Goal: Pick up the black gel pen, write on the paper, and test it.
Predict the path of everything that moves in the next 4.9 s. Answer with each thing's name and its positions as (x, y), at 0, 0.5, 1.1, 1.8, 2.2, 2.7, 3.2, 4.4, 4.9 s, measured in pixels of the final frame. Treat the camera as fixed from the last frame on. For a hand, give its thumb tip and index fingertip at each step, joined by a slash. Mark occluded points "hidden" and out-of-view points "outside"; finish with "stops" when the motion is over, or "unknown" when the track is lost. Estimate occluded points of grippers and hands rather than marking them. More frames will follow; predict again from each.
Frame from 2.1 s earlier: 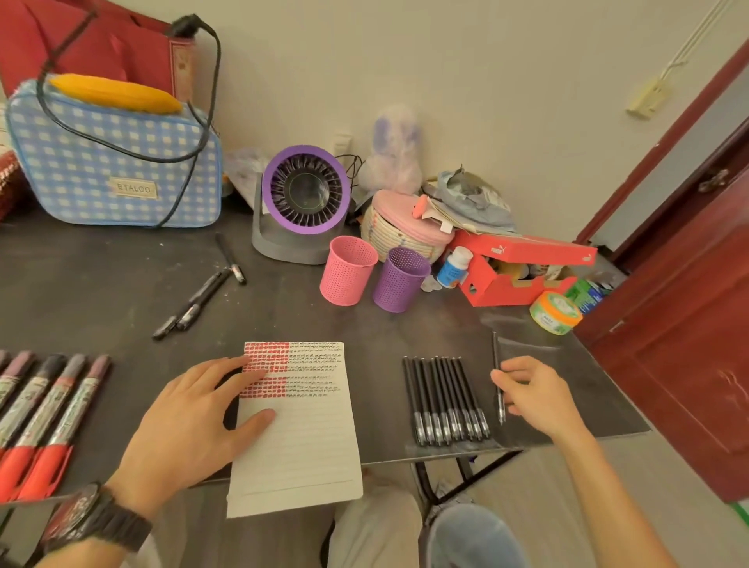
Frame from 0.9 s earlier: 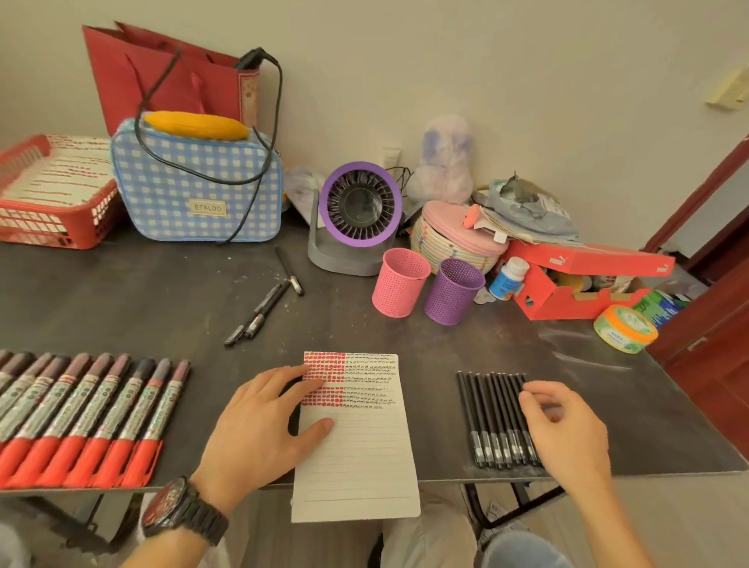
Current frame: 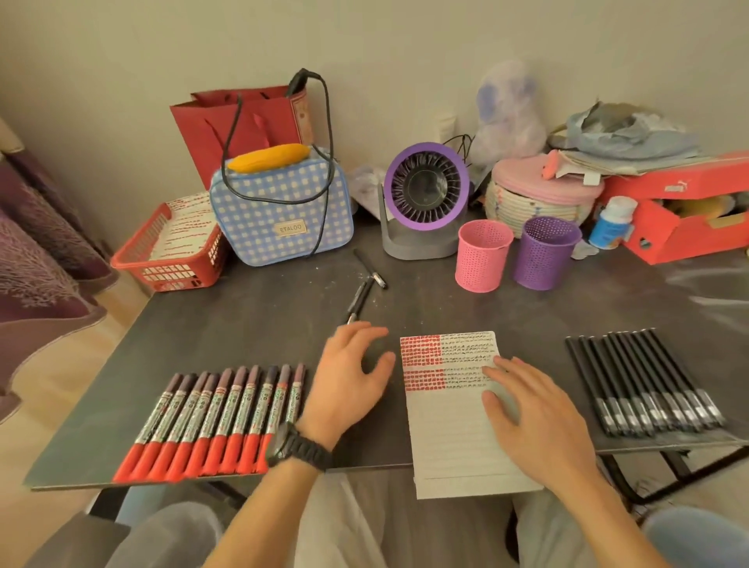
clear gray gel pen: (357, 300) (352, 311) (395, 297) (504, 427) (520, 426) (556, 355) (535, 351) (532, 350) (544, 349)
left hand: (389, 354)/(386, 328) (328, 331)/(325, 331) (355, 330)/(366, 323) (452, 416)/(450, 420) (476, 426)/(440, 449) (434, 407)/(414, 366) stops
right hand: (487, 397)/(486, 370) (487, 395)/(485, 369) (484, 395)/(483, 370) (492, 410)/(470, 408) (491, 409)/(483, 415) (512, 341)/(513, 351) (502, 359)/(514, 376) (502, 359)/(513, 375) (505, 340)/(518, 366)

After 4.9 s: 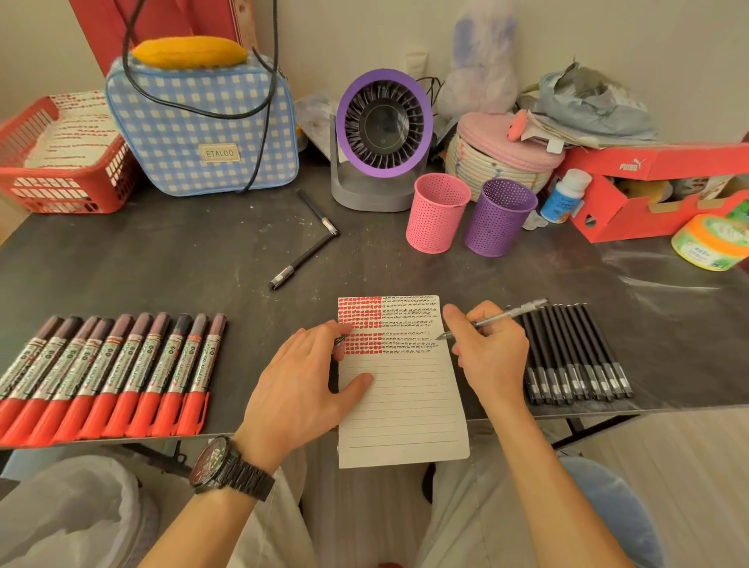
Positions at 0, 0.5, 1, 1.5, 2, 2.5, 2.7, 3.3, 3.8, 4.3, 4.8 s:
clear gray gel pen: (491, 319) (451, 327) (433, 340) (424, 341) (402, 346) (414, 332) (489, 306) (641, 340) (623, 350) stops
left hand: (371, 371)/(350, 324) (337, 339)/(345, 333) (344, 355)/(351, 335) (346, 360)/(354, 341) (343, 364)/(350, 344) (362, 369)/(358, 329) (361, 364)/(355, 327) (360, 365)/(348, 329) (359, 361)/(349, 328) (359, 364)/(348, 329) (357, 359)/(350, 323)
right hand: (450, 306)/(459, 333) (435, 320)/(427, 320) (436, 334)/(419, 335) (426, 336)/(417, 339) (400, 344)/(398, 340) (403, 337)/(403, 327) (481, 311)/(477, 298) (631, 335)/(639, 313) (621, 345)/(616, 335) (616, 346)/(609, 336) (490, 339)/(482, 324)

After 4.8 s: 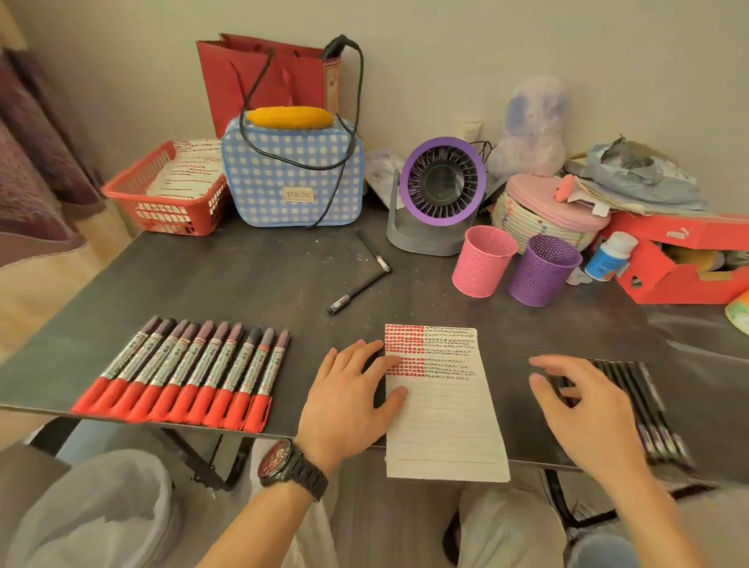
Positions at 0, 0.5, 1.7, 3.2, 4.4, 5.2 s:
black gel pen: (358, 292) (358, 292) (469, 378) (529, 362) (530, 359) (499, 371)
left hand: (404, 384)/(398, 351) (404, 367)/(395, 341) (427, 385)/(428, 382) (420, 395)/(402, 359) (422, 391)/(403, 353) (396, 371)/(405, 341)
right hand: (532, 382)/(525, 367) (457, 395)/(456, 373) (505, 392)/(493, 380) (498, 351)/(508, 374) (497, 355)/(503, 371) (481, 363)/(477, 368)

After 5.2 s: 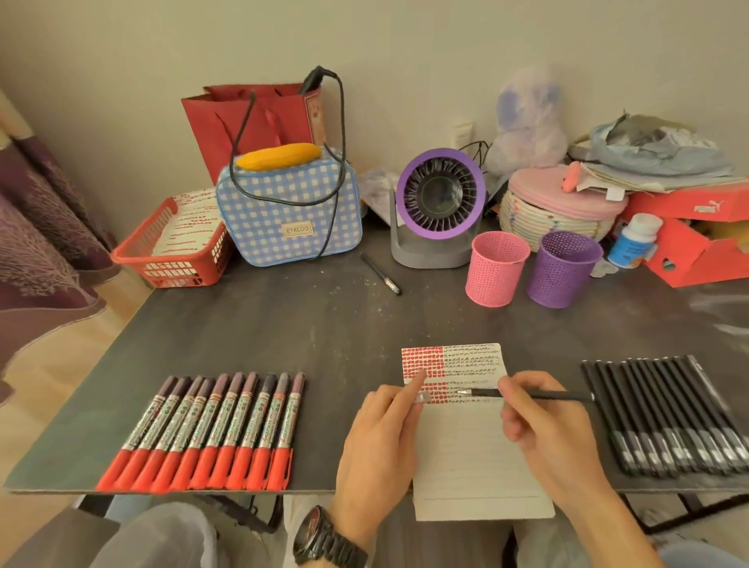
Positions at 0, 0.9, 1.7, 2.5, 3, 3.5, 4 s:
black gel pen: (525, 395) (482, 400) (744, 375) outside (737, 412) stops
left hand: (415, 404)/(421, 369) (431, 415)/(437, 400) (447, 421)/(429, 377) (444, 423)/(426, 384) (443, 421)/(425, 383) (436, 414)/(423, 367) (440, 414)/(428, 369)
right hand: (505, 387)/(501, 391) (475, 395)/(467, 386) (698, 365)/(703, 344) outside/(745, 407) (740, 396)/(734, 389) (451, 333)/(440, 324) (390, 309)/(397, 293)

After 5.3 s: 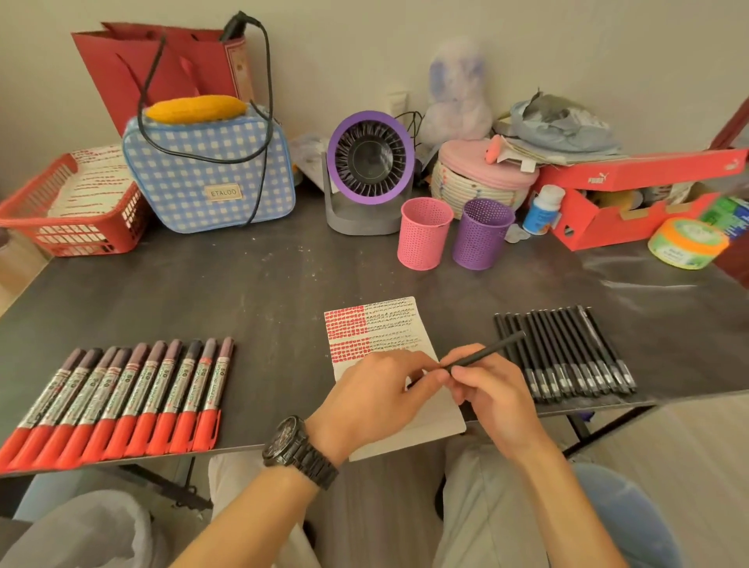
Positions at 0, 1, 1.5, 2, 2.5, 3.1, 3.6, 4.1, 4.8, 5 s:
black gel pen: (474, 356) (479, 335) (455, 323) (453, 323) (455, 321) (479, 327) (436, 340) (422, 344) (394, 355) (393, 351)
left hand: (444, 371)/(442, 370) (376, 381)/(349, 333) (377, 380)/(349, 337) (376, 380)/(348, 336) (377, 381)/(347, 340) (351, 349)/(345, 354) (348, 357)/(353, 337) (351, 362)/(356, 346) (355, 371)/(361, 352) (357, 369)/(363, 351)
right hand: (454, 368)/(440, 363) (442, 318)/(434, 334) (420, 324)/(429, 343) (418, 325)/(424, 341) (421, 327)/(429, 347) (449, 307)/(435, 315) (422, 330)/(409, 334) (417, 334)/(412, 341) (383, 349)/(380, 352) (380, 347)/(377, 348)

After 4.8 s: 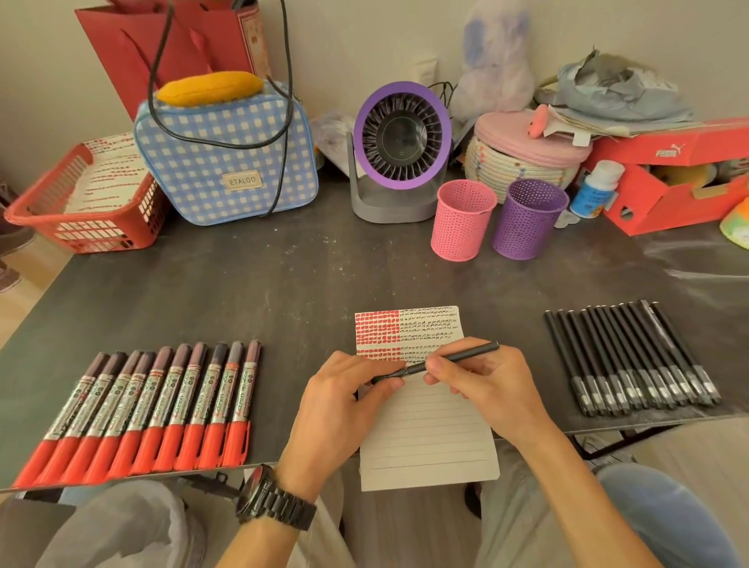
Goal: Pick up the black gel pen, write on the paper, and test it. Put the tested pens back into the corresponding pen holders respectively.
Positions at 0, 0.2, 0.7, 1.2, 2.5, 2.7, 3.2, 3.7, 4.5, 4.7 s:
black gel pen: (438, 362) (436, 357) (502, 334) outside hidden hidden hidden hidden hidden hidden
bunch of black gel pens: (591, 361) (591, 361) (591, 361) (591, 361) (540, 333) (513, 322) (490, 266) (506, 271) (454, 141) (453, 151)
bunch of black gel pens: (658, 354) (658, 354) (658, 354) (658, 354) (617, 346) (631, 336) (616, 314) (612, 286) (527, 148) (518, 146)
left hand: (395, 380)/(401, 358) (397, 378)/(402, 357) (404, 377)/(393, 348) (544, 351)/(519, 316) (554, 329)/(526, 319) (531, 303)/(519, 306) (522, 242)/(495, 266) (531, 256)/(518, 273) (471, 119)/(468, 135) (468, 136)/(473, 149)
right hand: (428, 357)/(424, 361) (424, 355)/(421, 356) (514, 312)/(492, 332) (729, 341)/(734, 360) (589, 335)/(614, 325) (613, 319)/(627, 313) (583, 282)/(594, 307) (567, 272)/(577, 286) (524, 124)/(500, 147) (500, 127)/(489, 144)

